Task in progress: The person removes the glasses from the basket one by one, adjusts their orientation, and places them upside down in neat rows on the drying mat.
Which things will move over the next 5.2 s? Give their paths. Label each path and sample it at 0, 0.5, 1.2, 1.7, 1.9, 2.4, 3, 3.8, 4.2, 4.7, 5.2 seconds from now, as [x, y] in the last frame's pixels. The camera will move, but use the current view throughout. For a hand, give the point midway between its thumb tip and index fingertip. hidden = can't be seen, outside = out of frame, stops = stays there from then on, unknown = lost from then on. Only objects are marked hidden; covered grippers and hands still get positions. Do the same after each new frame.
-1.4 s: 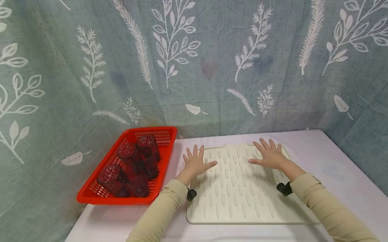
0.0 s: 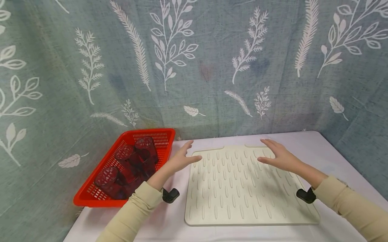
left hand: [190, 148] [178, 145] [155, 141] [136, 141] [128, 142] [106, 150] [101, 166] [98, 173] stops

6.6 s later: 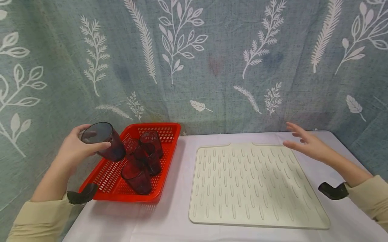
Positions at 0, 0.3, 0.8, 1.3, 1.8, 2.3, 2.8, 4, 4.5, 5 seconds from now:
smoky blue translucent glass: [105, 142] [117, 129] [144, 121] [163, 122] [176, 126] [189, 129] [197, 132] [213, 144] [217, 145] [218, 145]
left hand: [94, 132] [104, 120] [127, 114] [144, 117] [157, 121] [169, 125] [176, 128] [190, 139] [195, 141] [196, 141]
right hand: [278, 131] [276, 133] [272, 136] [265, 137] [260, 138] [254, 137] unknown

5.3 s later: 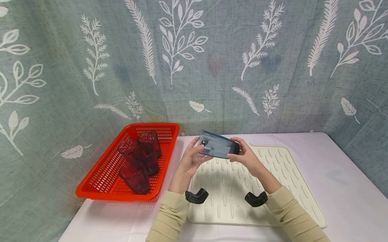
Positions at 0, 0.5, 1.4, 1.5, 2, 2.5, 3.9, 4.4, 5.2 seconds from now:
smoky blue translucent glass: [219, 146] [223, 147] [228, 149] [228, 149] [230, 151] [234, 152] [263, 145] [274, 146] [281, 144]
left hand: [195, 142] [198, 143] [205, 152] [206, 154] [211, 159] [215, 161] [191, 158] [174, 158] [140, 151]
right hand: [221, 146] [224, 148] [232, 141] [232, 141] [233, 140] [234, 140] [256, 132] [266, 134] [273, 134]

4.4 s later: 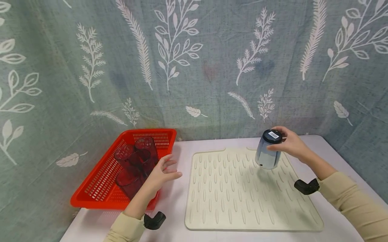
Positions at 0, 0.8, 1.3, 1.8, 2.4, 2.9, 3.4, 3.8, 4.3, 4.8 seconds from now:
left hand: [171, 163] [136, 157] [113, 153] [104, 157] [107, 162] [113, 169] [117, 177] [119, 177] [120, 176] [122, 176]
right hand: [261, 137] [269, 137] [266, 138] [264, 139] [264, 140] [266, 139] [276, 138] [277, 149] [272, 167] [265, 177]

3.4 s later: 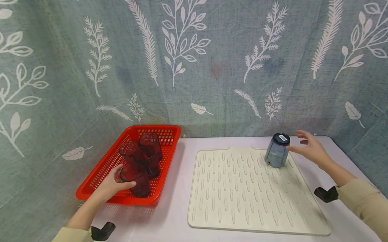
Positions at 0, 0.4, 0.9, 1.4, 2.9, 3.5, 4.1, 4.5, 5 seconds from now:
smoky blue translucent glass: [136, 181] [135, 181] [135, 181] [136, 181] [125, 152] [146, 142] [166, 137] [182, 138] [194, 141]
left hand: [121, 172] [123, 173] [124, 171] [127, 172] [112, 143] [133, 129] [155, 126] [168, 129] [179, 133]
right hand: [284, 138] [284, 150] [278, 168] [271, 178] [261, 181] [254, 177] [248, 172] [245, 169] [239, 166]

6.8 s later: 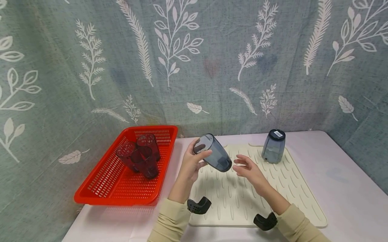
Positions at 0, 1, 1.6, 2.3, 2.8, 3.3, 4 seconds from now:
smoky blue translucent glass: [213, 153] [221, 153] [225, 150] [233, 151] [234, 154] [238, 161] [256, 166]
left hand: [198, 144] [203, 146] [204, 144] [209, 152] [211, 160] [209, 160] [191, 154]
right hand: [228, 160] [228, 157] [230, 154] [238, 148] [239, 145] [239, 147] [251, 151]

